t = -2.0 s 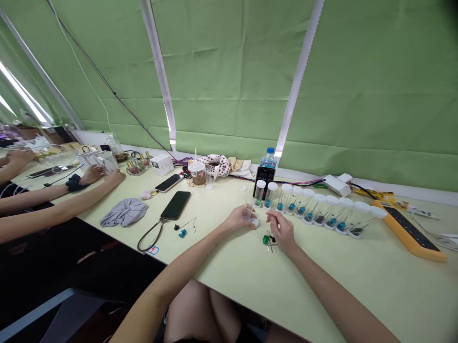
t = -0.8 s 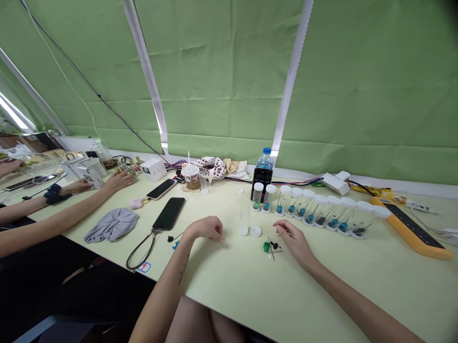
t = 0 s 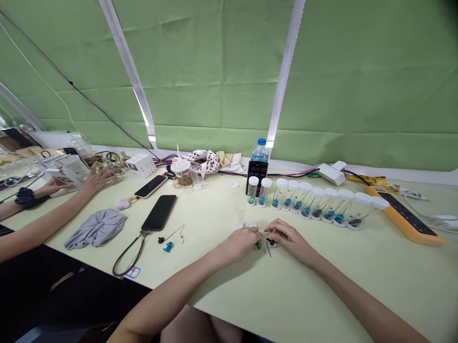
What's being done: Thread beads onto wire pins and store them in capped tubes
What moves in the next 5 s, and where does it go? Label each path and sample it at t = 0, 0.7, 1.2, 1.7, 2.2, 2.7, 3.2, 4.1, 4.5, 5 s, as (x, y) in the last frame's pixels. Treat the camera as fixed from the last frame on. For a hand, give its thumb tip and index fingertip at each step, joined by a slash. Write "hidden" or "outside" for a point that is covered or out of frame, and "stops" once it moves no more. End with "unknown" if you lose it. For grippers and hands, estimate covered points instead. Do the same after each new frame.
green bead on wire pin: (258, 246) (266, 233) (267, 238) (265, 242) (263, 239) (264, 238) (262, 247) (241, 226) (245, 229) (250, 234)
small black piece: (272, 242) (275, 227) stops
left hand: (255, 245)/(260, 247) (267, 241)/(264, 236) (268, 244)/(274, 238) (268, 245)/(272, 244) (267, 246)/(269, 241) (267, 244)/(271, 241) (269, 242)/(273, 246) (235, 220)/(239, 223) (241, 224)/(247, 227) (246, 229)/(252, 233)
right hand: (271, 235)/(266, 234) (277, 229)/(278, 232) (279, 234)/(279, 238) (277, 235)/(278, 241) (282, 229)/(281, 234) (283, 229)/(284, 235) (280, 234)/(278, 239) (269, 247)/(267, 252) (238, 237)/(236, 236) (258, 240)/(256, 244)

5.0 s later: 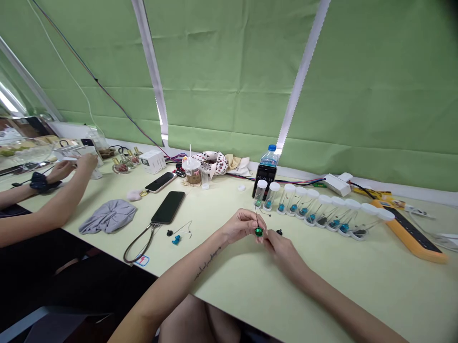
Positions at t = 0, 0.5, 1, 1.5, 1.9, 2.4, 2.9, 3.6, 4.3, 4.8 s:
green bead on wire pin: (259, 232) (267, 241) stops
metal hex key: (284, 247) (284, 247) (284, 247) (284, 247) (284, 247) (284, 247) (278, 250) (278, 250) (276, 256) (275, 257)
left hand: (257, 225)/(262, 230) (272, 239)/(273, 242) (268, 241)/(271, 242) (266, 241)/(269, 236) (264, 238)/(258, 238) (261, 266)/(259, 263) (264, 265)/(263, 262) stops
right hand: (264, 240)/(262, 243) (285, 245)/(279, 249) (268, 260)/(269, 269) (272, 257)/(271, 264) (273, 260)/(271, 266) (282, 248)/(277, 251) (283, 251)/(282, 257) (283, 252)/(280, 257) (282, 252)/(276, 258) (282, 254)/(275, 260)

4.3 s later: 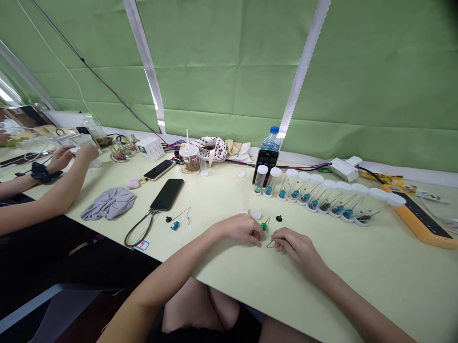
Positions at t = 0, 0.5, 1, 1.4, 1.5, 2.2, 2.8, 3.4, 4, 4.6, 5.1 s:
metal hex key: (272, 243) (271, 243) (272, 244) (271, 243) (271, 242) (268, 240) (272, 233) (274, 227) (273, 228) stops
left hand: (260, 246)/(262, 244) (260, 247)/(261, 244) (261, 247)/(261, 244) (260, 232)/(256, 229) (261, 230)/(259, 224) (264, 230)/(269, 228) (269, 227)/(268, 224) (270, 229)/(267, 226) (270, 232)/(267, 230) (272, 232)/(274, 228) (273, 232)/(270, 238)
right hand: (280, 238)/(274, 243) (279, 240)/(272, 246) (279, 243)/(272, 247) (286, 240)/(279, 246) (286, 239)/(280, 245) (280, 240)/(279, 246) (280, 234)/(279, 239) (282, 231)/(282, 237) (284, 233)/(280, 236) (287, 237)/(276, 235) (280, 232)/(274, 236)

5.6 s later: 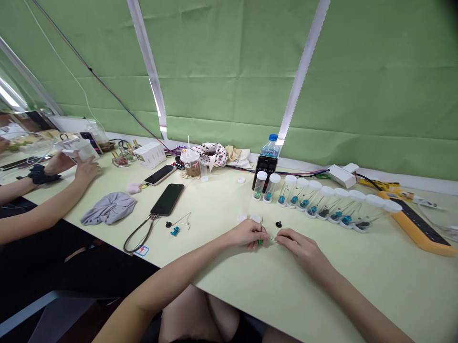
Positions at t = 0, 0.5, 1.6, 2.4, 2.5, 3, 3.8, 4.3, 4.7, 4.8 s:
right hand: (287, 243)/(275, 242) (287, 245)/(276, 244) (281, 239)/(274, 241) (282, 241)/(276, 246) (282, 240)/(279, 248) (286, 239)/(278, 228) (286, 242)/(279, 236) (282, 243)/(283, 252) (286, 241)/(279, 233) (288, 242)/(279, 233)

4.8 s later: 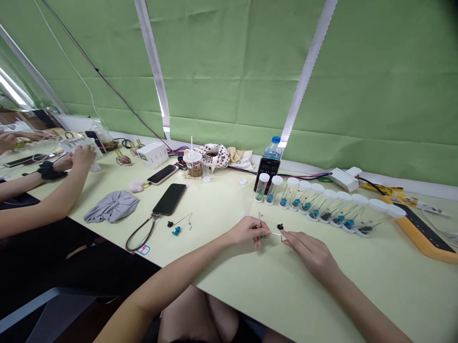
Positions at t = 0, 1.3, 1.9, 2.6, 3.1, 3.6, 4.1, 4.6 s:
right hand: (290, 244)/(281, 235) (292, 246)/(277, 237) (283, 246)/(277, 247) (286, 245)/(277, 237) (285, 248)/(277, 244) (284, 246)/(281, 249) (283, 243)/(279, 242) (293, 246)/(280, 241)

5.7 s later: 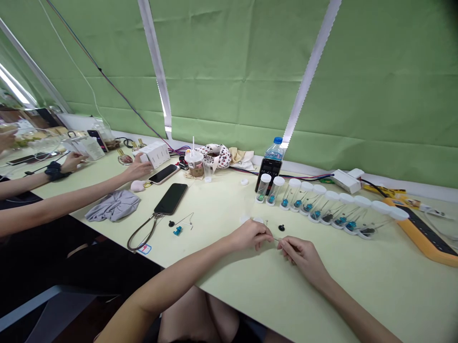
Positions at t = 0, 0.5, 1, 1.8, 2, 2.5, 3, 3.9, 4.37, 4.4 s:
green bead on wire pin: (266, 237) (265, 238) (266, 238) (266, 242) (265, 242) (267, 234) (268, 232) (267, 227) (272, 231) (272, 231)
metal hex key: (278, 240) (277, 239) (277, 241) (277, 240) (276, 240) (277, 237) (276, 236) (287, 234) hidden hidden
left hand: (276, 239)/(273, 245) (276, 238)/(272, 244) (277, 243)/(273, 248) (276, 241)/(273, 246) (276, 241)/(274, 246) (272, 242)/(276, 238) (272, 240)/(272, 236) (274, 236)/(270, 233) (274, 233)/(279, 230) (274, 232)/(279, 230)
right hand: (283, 243)/(279, 251) (285, 249)/(276, 242) (283, 243)/(283, 257) (295, 246)/(280, 240) (295, 247)/(281, 242) (294, 246)/(281, 240) (292, 245)/(281, 239) (293, 239)/(287, 237) (287, 246)/(279, 247) (288, 246)/(278, 246)

